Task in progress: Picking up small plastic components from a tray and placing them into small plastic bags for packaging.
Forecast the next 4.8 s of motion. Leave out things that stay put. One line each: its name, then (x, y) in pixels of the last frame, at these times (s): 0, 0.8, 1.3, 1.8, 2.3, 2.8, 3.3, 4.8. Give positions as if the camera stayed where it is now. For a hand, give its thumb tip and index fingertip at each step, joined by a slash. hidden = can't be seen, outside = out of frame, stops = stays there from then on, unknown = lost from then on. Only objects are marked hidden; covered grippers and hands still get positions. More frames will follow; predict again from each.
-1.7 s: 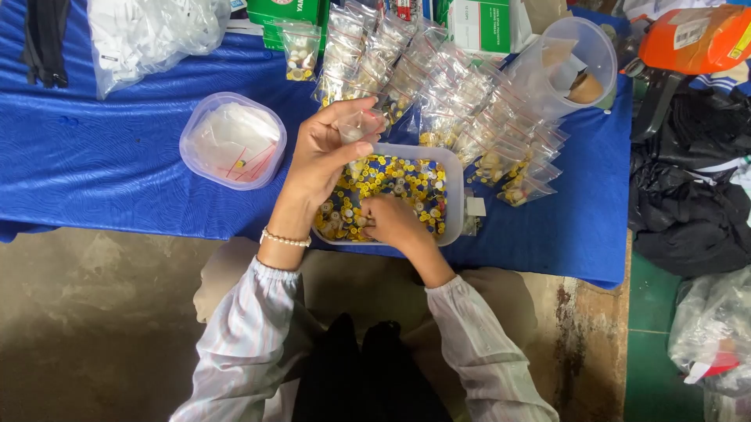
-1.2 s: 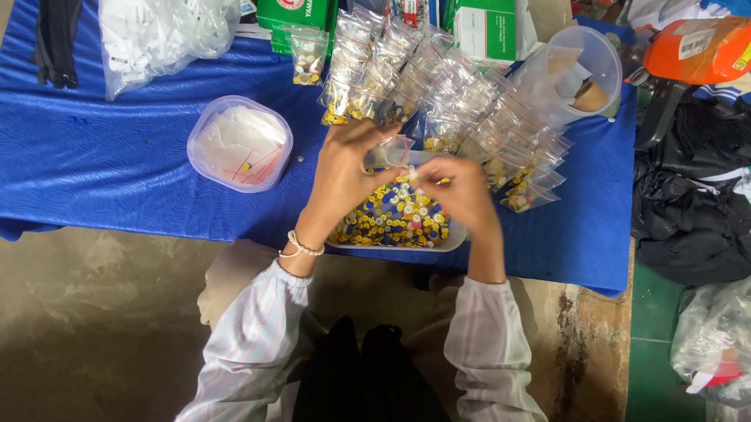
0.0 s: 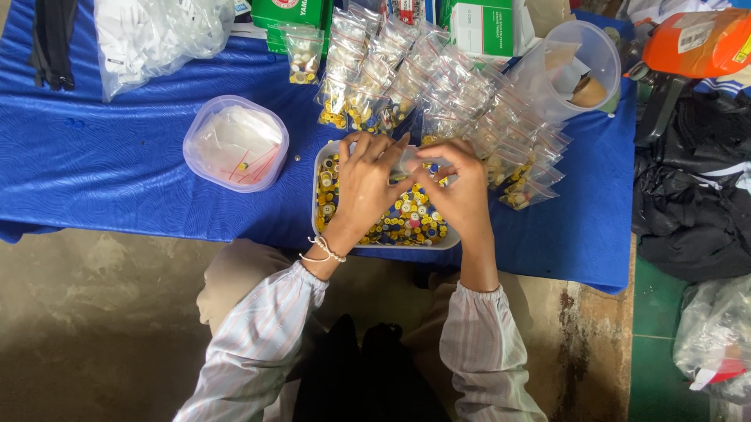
small clear zip bag: (407, 163) (430, 164) (429, 180) (422, 176) (309, 92) (304, 76) stops
left hand: (416, 170)/(406, 140) (420, 174)/(429, 159) (399, 143)/(418, 144) (414, 173)/(418, 170) (304, 82)/(309, 75) (403, 106)/(410, 93) (470, 222)/(468, 231) (399, 168)/(400, 174)
right hand: (413, 163)/(415, 153) (443, 167)/(432, 161) (452, 171)/(444, 156) (435, 168)/(438, 151) (503, 152)/(507, 144) (533, 151)/(532, 148) (552, 147)/(548, 147) (408, 174)/(408, 169)

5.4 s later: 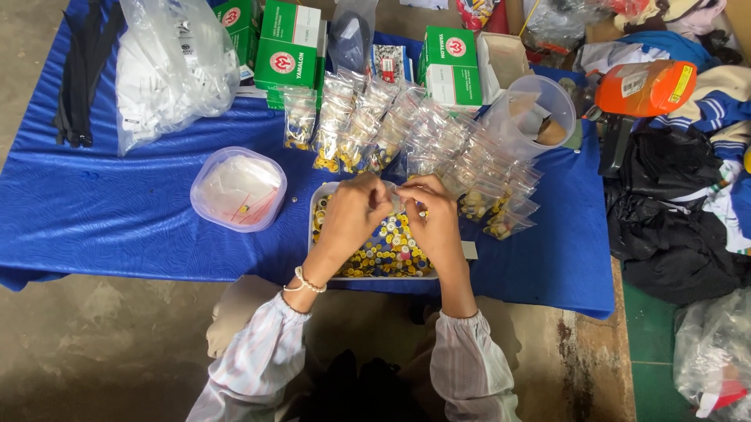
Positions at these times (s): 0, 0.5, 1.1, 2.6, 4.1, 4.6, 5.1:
small clear zip bag: (393, 197) (395, 201) (402, 202) (372, 189) (392, 195) (384, 184) (381, 190)
left hand: (387, 200)/(382, 206) (384, 205)/(393, 186) (403, 201)/(404, 190) (374, 202)/(373, 177) (400, 204)/(396, 170) (397, 201)/(390, 163) (385, 203)/(386, 171)
right hand: (412, 195)/(398, 191) (397, 202)/(403, 190) (402, 202)/(402, 190) (374, 236)/(378, 222) (416, 205)/(411, 196) (359, 267)/(375, 248) (383, 238)/(383, 224)

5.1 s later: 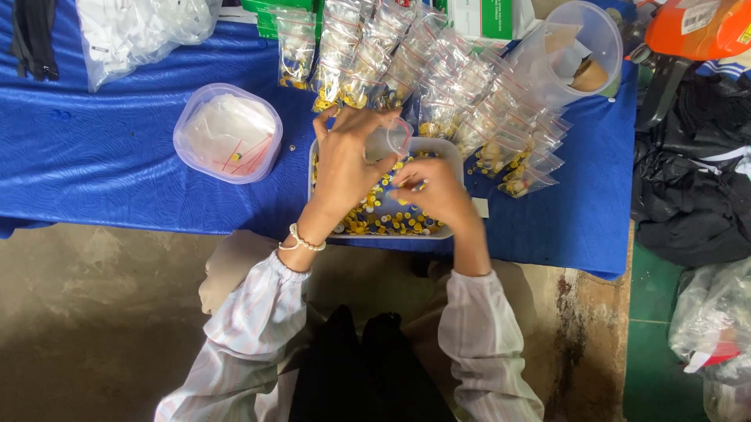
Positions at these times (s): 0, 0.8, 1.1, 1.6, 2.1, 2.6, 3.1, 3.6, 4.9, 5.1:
small clear zip bag: (391, 141) (406, 156) (404, 157) (408, 144) (398, 138) (412, 163) (417, 156) (418, 152) (389, 133) (312, 72)
left hand: (394, 156)/(398, 118) (411, 169)/(413, 135) (415, 168)/(413, 139) (413, 160)/(414, 122) (399, 152)/(404, 111) (415, 175)/(425, 143) (411, 168)/(418, 134) (433, 164)/(419, 119) (379, 123)/(394, 124) (311, 56)/(309, 66)
right hand: (390, 194)/(390, 179) (419, 155)/(426, 139) (420, 148)/(423, 134) (390, 180)/(390, 182) (362, 198)/(364, 186) (424, 153)/(430, 135) (448, 156)/(444, 141) (412, 162)/(414, 166) (429, 151)/(441, 123) (436, 152)/(442, 129)

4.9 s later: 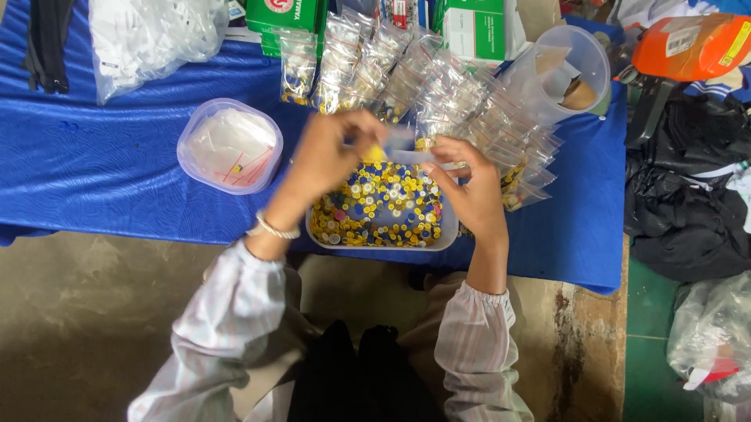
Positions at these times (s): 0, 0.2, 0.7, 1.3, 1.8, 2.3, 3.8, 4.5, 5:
small clear zip bag: (385, 144) (313, 86) (298, 90) stops
small clear zip bag: hidden hidden hidden hidden (369, 154) (395, 170) (393, 169) (399, 179) (408, 167)
left hand: (376, 135)/(390, 136) (311, 71)/(310, 80) (282, 52)/(281, 41) (232, 161)/(214, 158) (358, 170)/(364, 164) (385, 170)/(396, 167) (381, 166)/(378, 170) (388, 188)/(400, 163) (373, 187)/(373, 141)
right hand: (424, 163)/(436, 136) (431, 164)/(436, 142) (436, 165)/(442, 142) (418, 164)/(422, 144) (378, 176)/(373, 163) (399, 172)/(397, 165) (410, 171)/(395, 167) (403, 181)/(403, 175) (420, 182)/(431, 163)

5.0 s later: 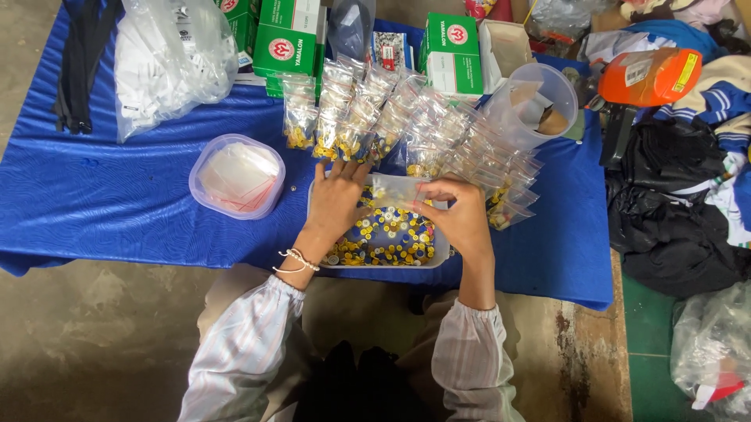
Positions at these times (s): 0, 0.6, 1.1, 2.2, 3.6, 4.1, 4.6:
small clear zip bag: (397, 191) (380, 192) (363, 183) (394, 208) (369, 178) (369, 188) (389, 206)
left hand: (367, 212)/(366, 170) (387, 205)/(384, 185) (382, 198)/(369, 165) (394, 223)/(391, 198) (387, 192)/(371, 158) (384, 201)/(379, 166) (392, 219)/(389, 193)
right hand: (408, 204)/(417, 186) (397, 198)/(398, 192) (318, 245)/(328, 216) (403, 214)/(402, 201) (335, 243)/(339, 212) (364, 240)/(362, 235) (400, 207)/(399, 192)

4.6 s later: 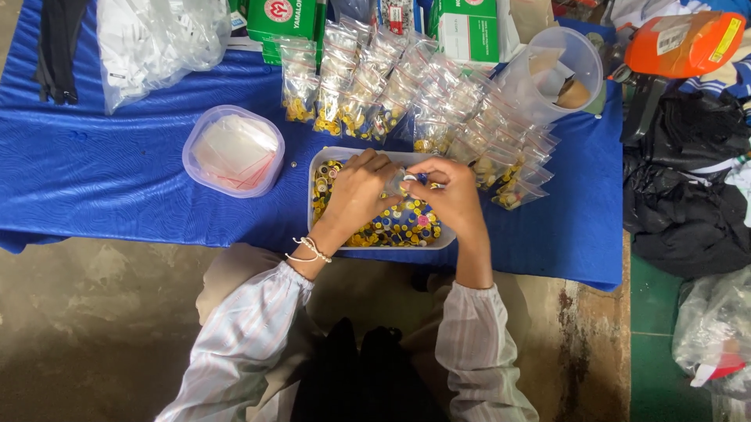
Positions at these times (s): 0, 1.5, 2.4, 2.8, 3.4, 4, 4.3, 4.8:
small clear zip bag: (395, 184) (372, 155) (390, 182) (383, 163) (412, 182) (414, 180) (432, 153) (383, 117)
left hand: (398, 197)/(395, 170) (384, 170)/(370, 137) (394, 196)/(389, 171) (398, 169)/(381, 146) (385, 156)/(388, 143) (398, 192)/(399, 174) (318, 113)/(332, 115) (246, 97)/(276, 92)
right hand: (407, 186)/(406, 169) (355, 229)/(350, 217) (410, 189)/(413, 178) (379, 179)/(389, 164) (426, 164)/(417, 165) (425, 171)/(417, 182) (440, 163)/(437, 163) (399, 106)/(394, 109)

